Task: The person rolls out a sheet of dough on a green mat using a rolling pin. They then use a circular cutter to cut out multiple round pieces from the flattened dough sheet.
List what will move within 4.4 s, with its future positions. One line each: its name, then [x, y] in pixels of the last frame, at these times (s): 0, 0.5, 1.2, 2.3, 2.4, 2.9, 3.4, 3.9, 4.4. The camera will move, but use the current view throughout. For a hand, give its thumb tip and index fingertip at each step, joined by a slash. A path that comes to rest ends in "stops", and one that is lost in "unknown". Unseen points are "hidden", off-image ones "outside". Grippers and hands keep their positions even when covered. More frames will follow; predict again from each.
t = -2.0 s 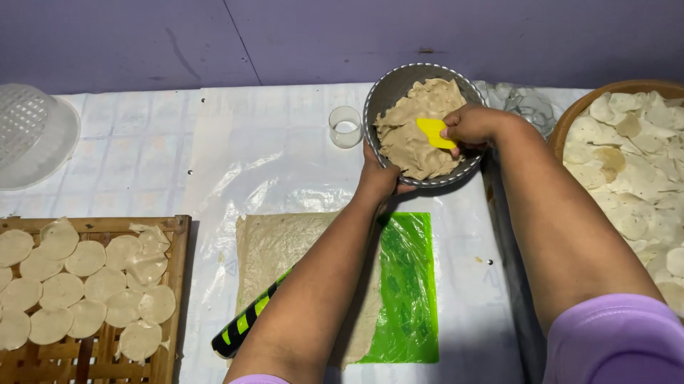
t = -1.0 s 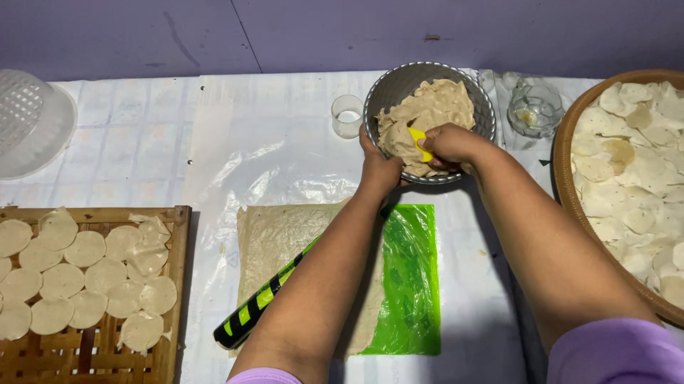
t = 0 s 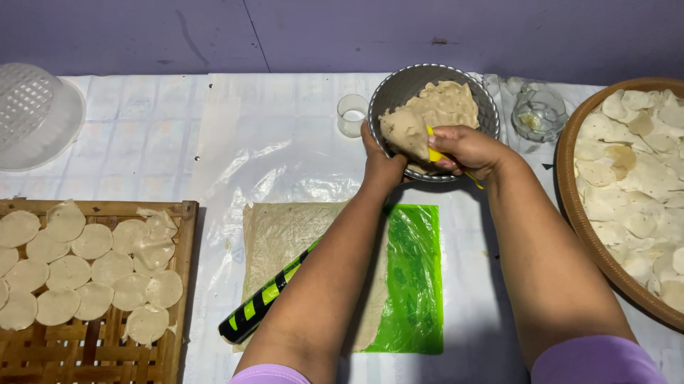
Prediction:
yellow spatula: [440, 153] [449, 255] [462, 291] [590, 356] stops
green and black striped rolling pin: [282, 282] [282, 282] [300, 260] [390, 293] [390, 286] [392, 242] [388, 267] [392, 282] [392, 301]
large lump of beige dough: [405, 129] [415, 238] [401, 273] [401, 273] [396, 269] [394, 264] [395, 248] [399, 257] [398, 257]
left hand: [402, 151]/[364, 114] [375, 198]/[360, 170] [283, 292]/[264, 266] [365, 288]/[365, 254] [366, 273]/[361, 240] [361, 200]/[354, 169] [356, 249]/[351, 214] [354, 233]/[342, 196] [352, 270]/[349, 235]
right hand: [430, 140]/[427, 147] [455, 264]/[434, 246] [461, 292]/[460, 264] [411, 296]/[429, 259] [414, 281]/[432, 249] [415, 200]/[427, 182] [416, 246]/[429, 219] [425, 229]/[438, 205] [426, 266]/[434, 239]

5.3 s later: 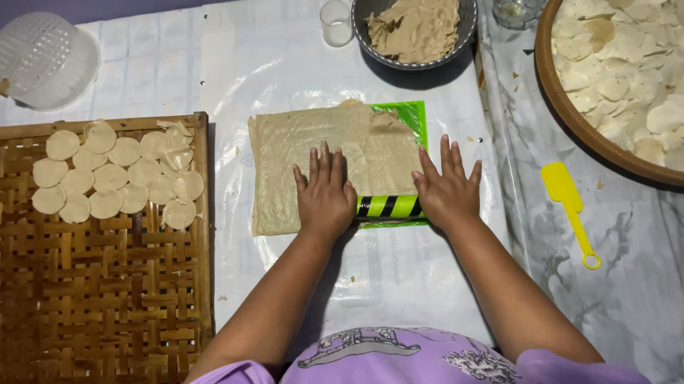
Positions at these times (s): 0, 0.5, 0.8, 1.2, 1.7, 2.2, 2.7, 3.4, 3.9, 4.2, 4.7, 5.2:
grey bowl of dough: [414, 18] [414, 18] [414, 18] [414, 18] [413, 35] [424, 17] stops
green and black striped rolling pin: [386, 207] [385, 246] [380, 202] [376, 170] [382, 153] [381, 156] [370, 140] [370, 99] [372, 152] [376, 144] [370, 114] [368, 116]
left hand: [349, 185]/[337, 152] [351, 260]/[350, 229] [343, 214]/[340, 185] [348, 156]/[334, 132] [342, 125]/[331, 101] [341, 133]/[327, 106] [337, 138]/[326, 113] [328, 49]/[309, 43] [338, 144]/[333, 122] [343, 131]/[329, 112] [329, 67]/[313, 51] [328, 72]/[312, 54]
right hand: [414, 170]/[422, 149] [420, 261]/[421, 225] [421, 219]/[419, 190] [397, 157]/[419, 138] [440, 73]/[432, 81] [411, 122]/[415, 120] [386, 140]/[409, 115] [393, 110]/[394, 86] [400, 165]/[397, 142] [393, 134]/[411, 109] [390, 74]/[408, 73] [392, 85]/[406, 71]

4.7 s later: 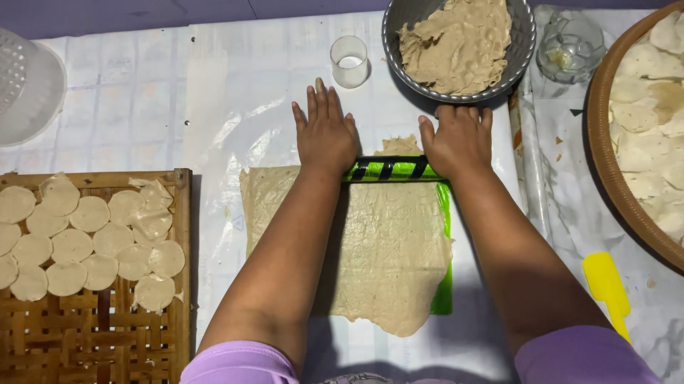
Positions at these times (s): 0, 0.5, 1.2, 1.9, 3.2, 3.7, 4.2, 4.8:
green and black striped rolling pin: [393, 169] [392, 175] [399, 144] [391, 190] [394, 157] [395, 247] [403, 275] [409, 279]
left hand: [349, 115]/[331, 90] [350, 125]/[330, 97] [281, 101]/[267, 74] [359, 170]/[345, 141] [344, 120]/[322, 88] [366, 175]/[330, 141] [364, 244]/[355, 204] [373, 225]/[342, 191]
right hand: [420, 123]/[440, 119] [423, 141]/[439, 123] [438, 170]/[436, 141] [412, 167]/[431, 141] [427, 176]/[430, 148] [418, 238]/[427, 207] [426, 247]/[434, 218] [441, 221]/[457, 194]

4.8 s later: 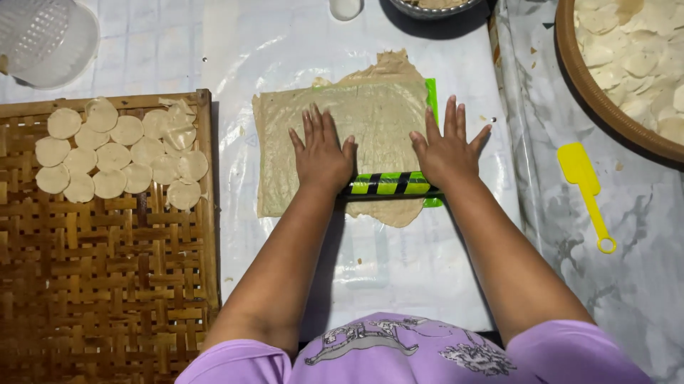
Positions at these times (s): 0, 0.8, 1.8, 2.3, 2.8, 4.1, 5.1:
yellow spatula: [588, 192] [588, 192] [429, 223] [402, 218] [485, 254] [453, 242] [438, 119]
green and black striped rolling pin: [389, 185] [390, 236] [296, 128] [293, 127] [286, 141] [286, 141] [283, 127]
folded scrap of beige dough: hidden hidden [378, 237] [378, 237] [378, 237] [395, 238] [411, 154]
left hand: [354, 138]/[326, 114] [368, 240]/[348, 201] [292, 172]/[270, 157] [296, 178]/[274, 158] [344, 245]/[343, 225] [309, 234]/[308, 211] [285, 184]/[275, 161]
right hand: [413, 129]/[428, 110] [413, 224]/[420, 192] [419, 232]/[416, 232] [396, 216]/[387, 217] [489, 255]/[484, 250] [458, 249]/[449, 248] [445, 123]/[439, 128]

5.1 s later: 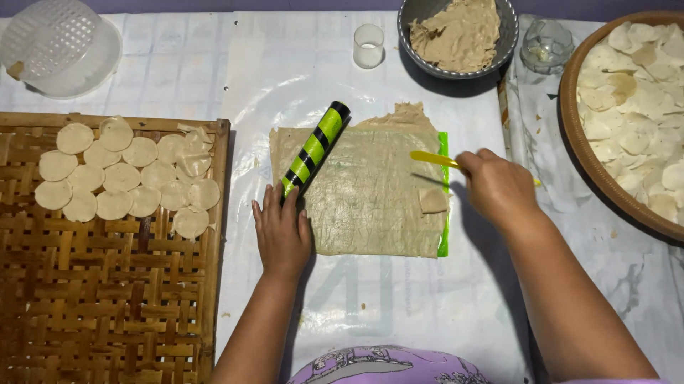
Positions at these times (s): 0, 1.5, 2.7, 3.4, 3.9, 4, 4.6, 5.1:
yellow spatula: [464, 166] [428, 95] [597, 234] stops
green and black striped rolling pin: [312, 156] [311, 146] [423, 192] [421, 199] [422, 218] [420, 221] [418, 234] [411, 184]
curved strip of beige dough: [402, 117] [377, 100] [395, 101] stops
left hand: [304, 211]/[297, 188] [298, 189]/[284, 166] [393, 207]/[403, 176] [397, 184]/[394, 161] [397, 193]/[390, 161] [396, 203]/[390, 171] [369, 233]/[385, 210] [394, 155]/[385, 132]
right hand: [470, 171]/[462, 174] [427, 93]/[425, 98] [455, 210]/[451, 180] [455, 186]/[466, 165] [451, 192]/[459, 169] [451, 204]/[460, 178] [458, 255]/[460, 228] [437, 162]/[454, 146]

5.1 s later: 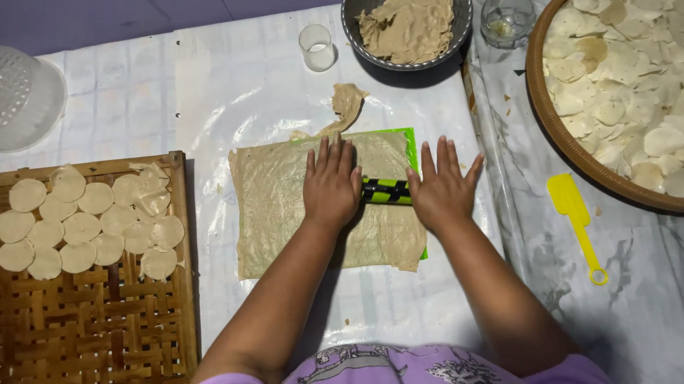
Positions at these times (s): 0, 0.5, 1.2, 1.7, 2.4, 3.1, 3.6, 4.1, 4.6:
yellow spatula: [578, 224] [578, 224] [578, 224] [588, 233] [385, 110] [444, 121] [403, 103] [463, 178] [559, 224]
green and black striped rolling pin: [387, 191] [392, 169] [395, 227] [396, 234] [397, 240] [396, 233] stops
small piece of beige dough: hidden hidden hidden hidden [352, 99] [387, 85] [358, 76] [409, 148] [407, 149]
left hand: [361, 168]/[349, 143] [361, 119]/[341, 92] [359, 256]/[347, 223] [358, 252]/[346, 227] [353, 242]/[340, 218] [324, 184]/[319, 164] [360, 99]/[366, 78] [400, 172]/[408, 163] [367, 214]/[364, 210]
right hand: [408, 168]/[425, 147] [415, 113]/[432, 95] [484, 238]/[486, 215] [578, 248]/[603, 238] [392, 121]/[392, 120] [441, 128]/[450, 127] [399, 112]/[406, 116] [466, 186]/[464, 184] [554, 234]/[576, 207]

